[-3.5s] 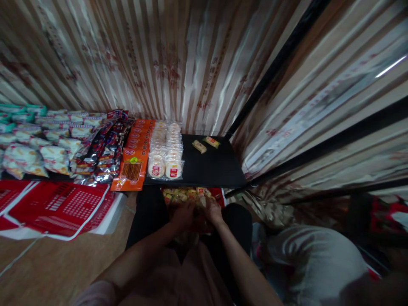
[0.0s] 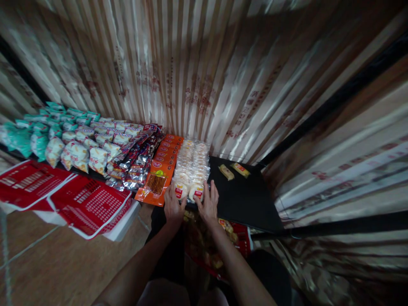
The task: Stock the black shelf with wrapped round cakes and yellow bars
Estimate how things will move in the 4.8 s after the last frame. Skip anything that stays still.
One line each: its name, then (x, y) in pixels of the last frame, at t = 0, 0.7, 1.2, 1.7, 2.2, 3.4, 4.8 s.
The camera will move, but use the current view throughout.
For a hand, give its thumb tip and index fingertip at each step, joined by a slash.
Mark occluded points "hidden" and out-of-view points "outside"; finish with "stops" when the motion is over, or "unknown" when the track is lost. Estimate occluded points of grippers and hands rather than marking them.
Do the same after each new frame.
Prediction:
wrapped round cake with red label: (180, 190) (180, 191) (181, 192) (181, 190) (184, 185) (184, 183) hidden
left hand: (183, 196)/(174, 183) (182, 199)/(176, 189) (183, 198)/(180, 189) (183, 195)/(183, 193) (192, 194)/(193, 183) (196, 193)/(194, 180) (195, 193)/(194, 178)
right hand: (197, 195)/(205, 182) (196, 196)/(204, 184) (196, 196)/(204, 184) (196, 196)/(205, 184) (197, 196)/(205, 184) (209, 176)/(211, 170) unknown

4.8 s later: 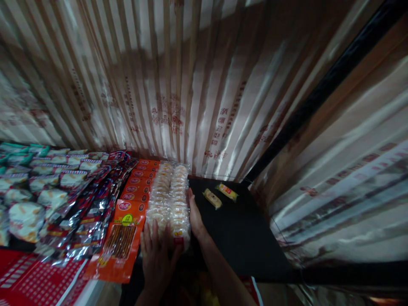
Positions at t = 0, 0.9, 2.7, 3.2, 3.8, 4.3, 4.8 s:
left hand: (174, 242)/(168, 225) (174, 241)/(168, 223) (172, 242)/(168, 223) (173, 242)/(168, 223) (174, 243)/(165, 226) (163, 262)/(156, 243) (159, 264)/(153, 245)

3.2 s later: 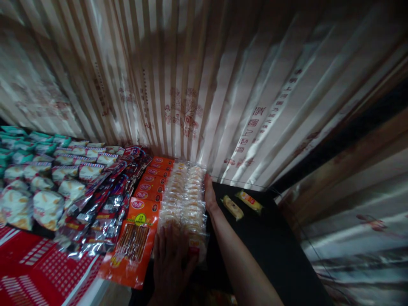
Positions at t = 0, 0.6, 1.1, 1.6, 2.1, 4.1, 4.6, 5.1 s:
left hand: (187, 251)/(184, 230) (189, 254)/(180, 234) (177, 274)/(171, 252) (173, 276)/(167, 254) (172, 272)/(166, 249) (193, 248)/(181, 230) stops
right hand: (211, 175)/(199, 171) (227, 207)/(216, 196) (216, 243)/(213, 226) (204, 239)/(210, 223) (197, 237)/(210, 223) (215, 190)/(205, 182) (214, 180)/(201, 174) (221, 187)/(210, 179)

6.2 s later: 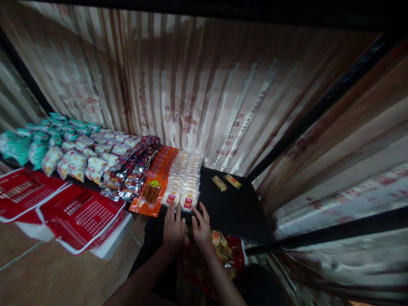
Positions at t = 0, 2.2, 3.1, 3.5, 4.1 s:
yellow wrapped bar: hidden hidden (204, 249) (204, 249) (217, 222)
left hand: (182, 218)/(180, 206) (199, 242)/(201, 236) (204, 262)/(204, 252) (202, 253)/(202, 248) (214, 226)/(213, 222)
right hand: (194, 216)/(192, 207) (205, 247)/(203, 237) (208, 251)/(205, 241) (208, 252)/(205, 243) (218, 231)/(216, 223)

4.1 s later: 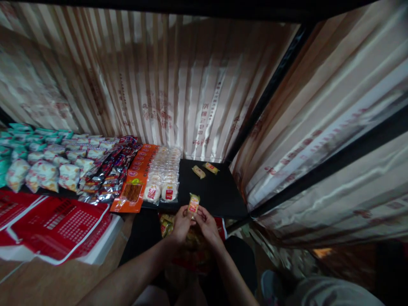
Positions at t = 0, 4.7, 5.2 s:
yellow wrapped bar: (193, 206) (184, 155) (184, 155)

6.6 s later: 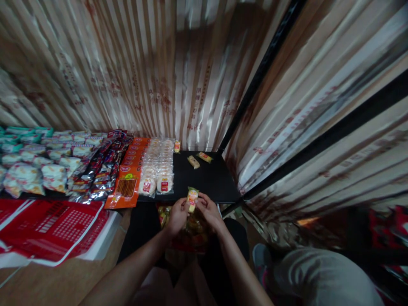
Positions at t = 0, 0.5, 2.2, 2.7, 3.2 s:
yellow wrapped bar: (192, 200) (195, 179) (186, 145) stops
left hand: (189, 202)/(191, 200) (193, 184)/(192, 181) (190, 147)/(190, 149) (189, 149)/(190, 148) (187, 149)/(188, 147)
right hand: (195, 200)/(195, 194) (195, 184)/(195, 181) (185, 148)/(186, 148) unknown

